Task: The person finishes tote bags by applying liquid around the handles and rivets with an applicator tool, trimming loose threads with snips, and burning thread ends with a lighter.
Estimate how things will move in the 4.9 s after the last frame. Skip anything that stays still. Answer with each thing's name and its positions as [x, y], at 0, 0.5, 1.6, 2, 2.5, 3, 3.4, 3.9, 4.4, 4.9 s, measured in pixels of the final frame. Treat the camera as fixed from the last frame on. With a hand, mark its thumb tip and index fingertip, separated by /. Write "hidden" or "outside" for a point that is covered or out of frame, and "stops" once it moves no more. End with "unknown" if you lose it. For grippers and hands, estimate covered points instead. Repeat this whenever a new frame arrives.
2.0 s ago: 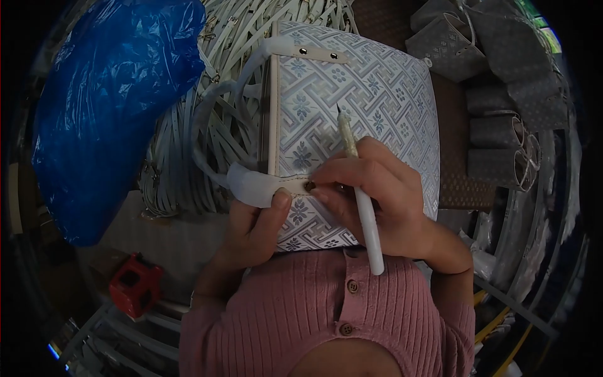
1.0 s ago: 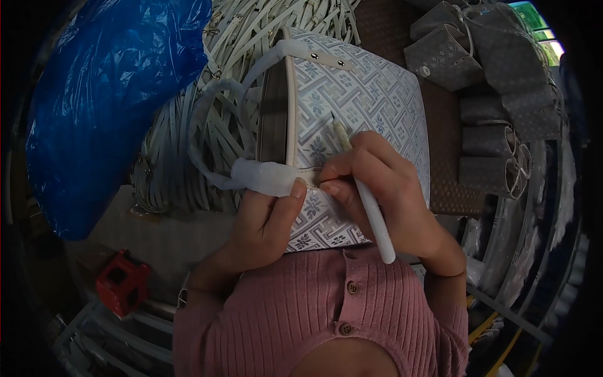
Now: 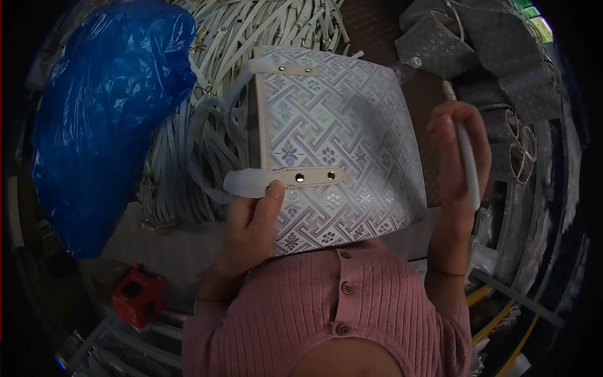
patterned white and gray tote bag: [337, 149] [241, 148] [376, 128] [371, 134] [355, 134] [356, 131] [354, 127] stops
white pen-shaped applicator tool: [464, 146] [364, 163] hidden hidden hidden hidden hidden hidden hidden hidden
black thread snips: hidden [407, 154] [399, 184] [369, 198] [350, 193] [349, 185] [355, 173] [345, 174] [342, 170] [361, 161]
left hand: [274, 189]/[280, 181] [157, 207]/[153, 195] [289, 188]/[296, 184] [291, 188]/[307, 189] [281, 185]/[293, 188] [278, 178]/[292, 191] [273, 172]/[291, 188] [272, 167]/[291, 182] [271, 164]/[289, 181] [272, 167]/[289, 191]
right hand: [443, 117]/[438, 116] [371, 169]/[370, 156] [391, 200]/[387, 158] [368, 210]/[359, 176] [358, 203]/[342, 173] [355, 197]/[343, 165] [357, 190]/[349, 153] [355, 191]/[341, 157] [352, 188]/[338, 154] [362, 183]/[358, 137]

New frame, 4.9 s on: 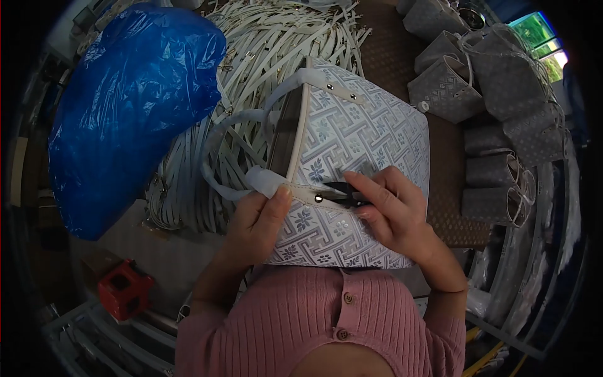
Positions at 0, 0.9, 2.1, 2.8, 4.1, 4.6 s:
patterned white and gray tote bag: [352, 162] [258, 170] [373, 185] [363, 186] [372, 187] [371, 187]
white pen-shaped applicator tool: hidden [349, 191] [395, 270] [356, 297] [400, 238] [400, 239]
black thread snips: [352, 194] [405, 180] hidden hidden hidden hidden
left hand: [280, 191]/[291, 212] [197, 219]/[197, 211] [306, 225]/[319, 239] [308, 227]/[317, 244] [308, 222]/[317, 238] [304, 221]/[319, 213]
right hand: [354, 214]/[354, 175] [389, 181]/[397, 177] [357, 259]/[370, 253] [337, 254]/[349, 259] [358, 237]/[366, 238] [355, 235]/[365, 237]

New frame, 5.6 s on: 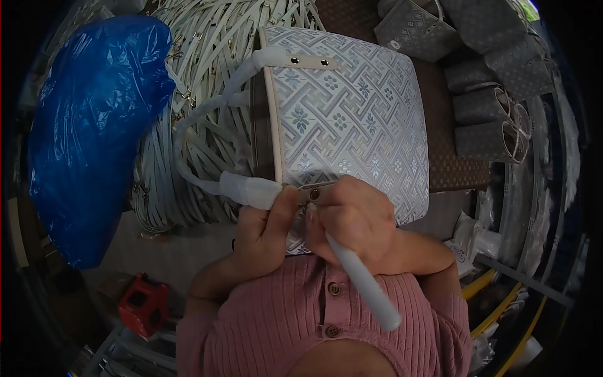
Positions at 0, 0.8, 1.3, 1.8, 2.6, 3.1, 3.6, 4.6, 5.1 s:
patterned white and gray tote bag: [347, 134] [342, 135] [343, 136] [341, 136] [342, 134] [345, 132] [344, 133] [353, 123] [350, 126]
white pen-shaped applicator tool: [353, 266] [377, 240] [390, 191] [392, 185] [399, 166] [393, 207] [423, 200] [467, 163] [453, 141]
left hand: [283, 193]/[296, 207] [278, 192]/[292, 188] [275, 188]/[291, 184] [265, 187]/[281, 183] [267, 179]/[283, 185] [268, 177]/[286, 177] [266, 181]/[281, 184] [268, 198]/[268, 160] [259, 199]/[240, 153]
right hand: [316, 208]/[335, 215] [324, 205]/[339, 206] [328, 193]/[342, 197] [331, 190]/[344, 191] [348, 175]/[357, 175] [350, 202]/[338, 181] [387, 200]/[377, 175] [467, 135]/[457, 128] [439, 131]/[425, 126]

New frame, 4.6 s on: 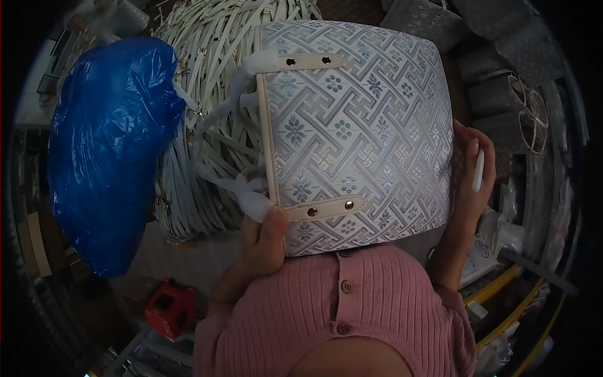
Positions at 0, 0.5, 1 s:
patterned white and gray tote bag: [354, 137] [355, 138] [371, 101]
white pen-shaped applicator tool: [479, 168] [466, 142] hidden
left hand: [273, 218]/[274, 179] [265, 218]/[248, 172] [285, 235]/[289, 189]
right hand: [477, 138]/[467, 130] [450, 132]/[436, 127] [454, 121]/[441, 107]

